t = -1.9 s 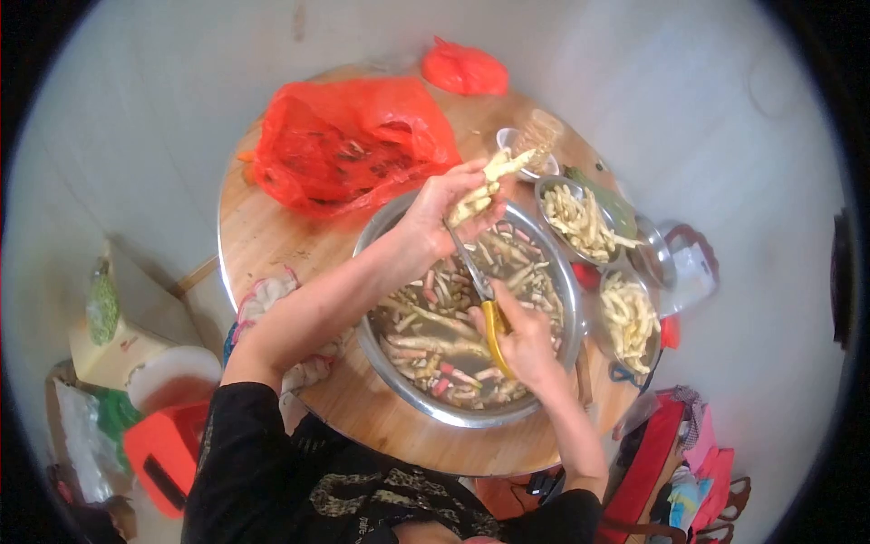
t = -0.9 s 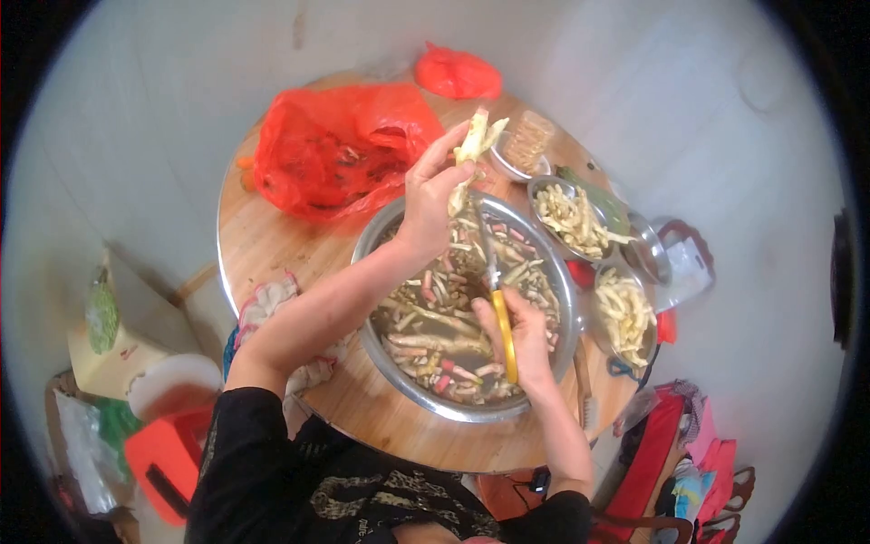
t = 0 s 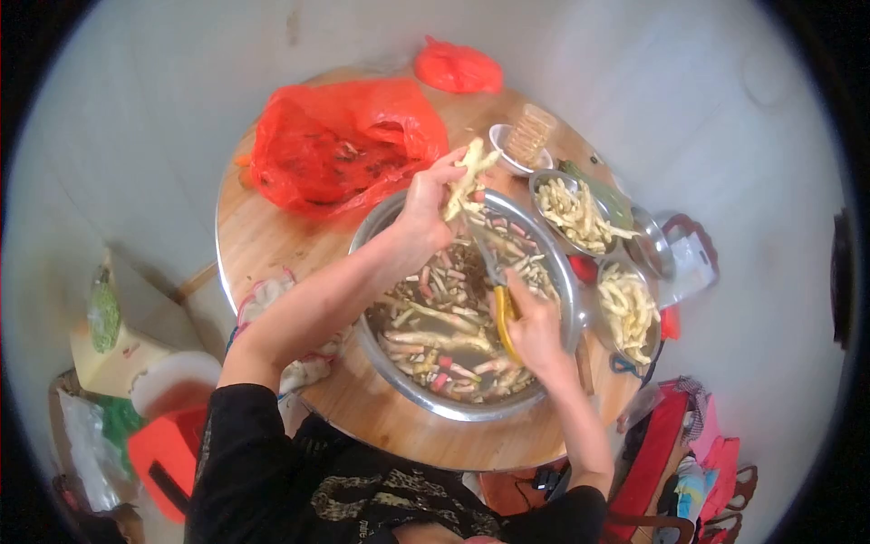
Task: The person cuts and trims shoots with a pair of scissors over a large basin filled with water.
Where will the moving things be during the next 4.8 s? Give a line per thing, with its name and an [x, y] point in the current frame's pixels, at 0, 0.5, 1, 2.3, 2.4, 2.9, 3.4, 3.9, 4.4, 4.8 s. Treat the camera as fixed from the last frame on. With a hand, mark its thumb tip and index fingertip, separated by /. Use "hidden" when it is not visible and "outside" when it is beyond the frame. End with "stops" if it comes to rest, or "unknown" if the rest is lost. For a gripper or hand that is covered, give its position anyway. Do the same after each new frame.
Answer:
yellow-handled scissors: [499, 284] [498, 289] [492, 285] [499, 291] [494, 299] [522, 284] [502, 287] [514, 285] [499, 303] [504, 302]
pale forked shoot: [468, 178] [471, 178] [488, 187] [493, 194] [483, 191] [476, 187] [470, 178] [471, 191] [461, 184] [471, 194]
left hand: [461, 165]/[470, 144] [462, 165]/[471, 153] [477, 189]/[503, 191] [484, 169]/[501, 176] [482, 171]/[498, 180] [470, 170]/[487, 177] [470, 175]/[482, 178] [472, 150]/[501, 175] [474, 159]/[499, 176] [480, 160]/[502, 170]
right hand: [493, 303]/[504, 272] [491, 308]/[497, 273] [505, 307]/[500, 267] [506, 311]/[511, 270] [497, 319]/[500, 278] [516, 303]/[524, 270] [507, 307]/[510, 267] [515, 308]/[517, 269] [502, 320]/[502, 282] [510, 317]/[515, 282]

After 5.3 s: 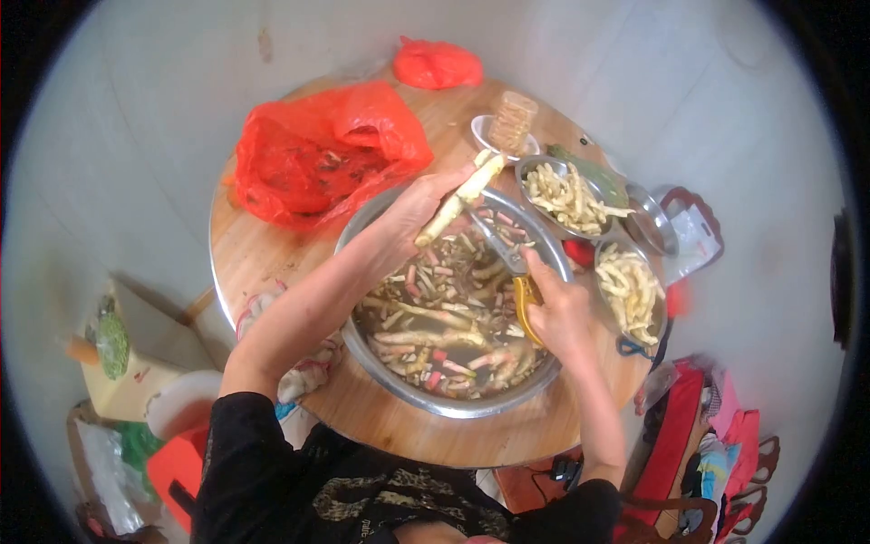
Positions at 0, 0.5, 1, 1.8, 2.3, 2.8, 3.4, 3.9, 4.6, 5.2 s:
yellow-handled scissors: [521, 272] [550, 268] [568, 260] [514, 292] [543, 270] [520, 275] [524, 273] [541, 268] [527, 288] [517, 276]
pale forked shoot: [458, 200] [490, 259] [488, 248] [476, 198] [468, 199] [473, 194] [478, 200] [469, 194] [477, 204] [473, 188]
left hand: [465, 162]/[479, 183] [482, 272]/[474, 258] [509, 223]/[513, 223] [470, 185]/[487, 177] [464, 185]/[478, 177] [469, 191]/[483, 190] [475, 203]/[495, 188] [473, 204]/[491, 182] [478, 193]/[499, 190] [468, 180]/[487, 168]
right hand: [528, 292]/[530, 250] [539, 282]/[557, 246] [548, 272]/[556, 255] [500, 313]/[513, 284] [523, 287]/[541, 265] [498, 297]/[530, 251] [507, 288]/[538, 239] [513, 284]/[528, 263] [513, 313]/[527, 277] [499, 291]/[525, 257]

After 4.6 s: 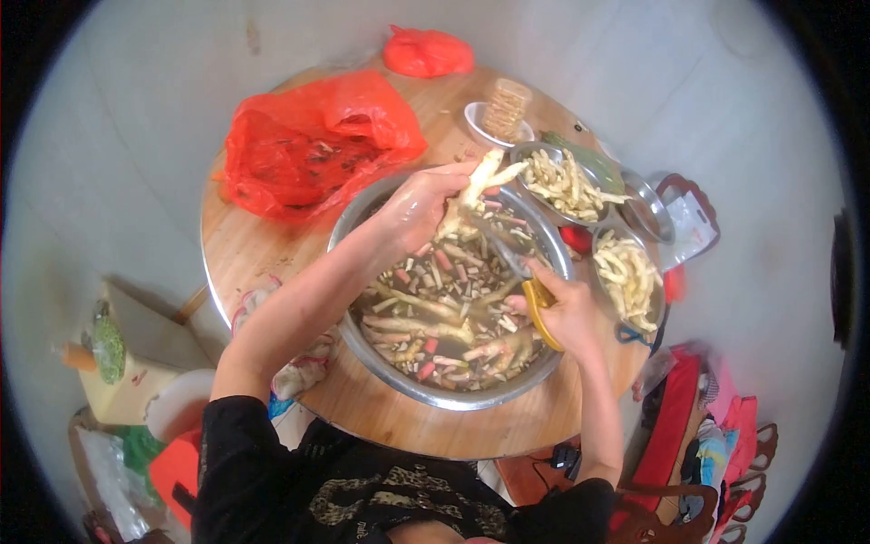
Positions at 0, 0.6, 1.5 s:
yellow-handled scissors: [525, 277] [515, 265] [505, 279]
pale forked shoot: [472, 192] [468, 175] [492, 190]
left hand: [473, 180]/[494, 177] [463, 168]/[482, 155] [476, 179]/[505, 181]
right hand: [511, 303]/[524, 266] [496, 281]/[523, 246] [493, 299]/[504, 259]

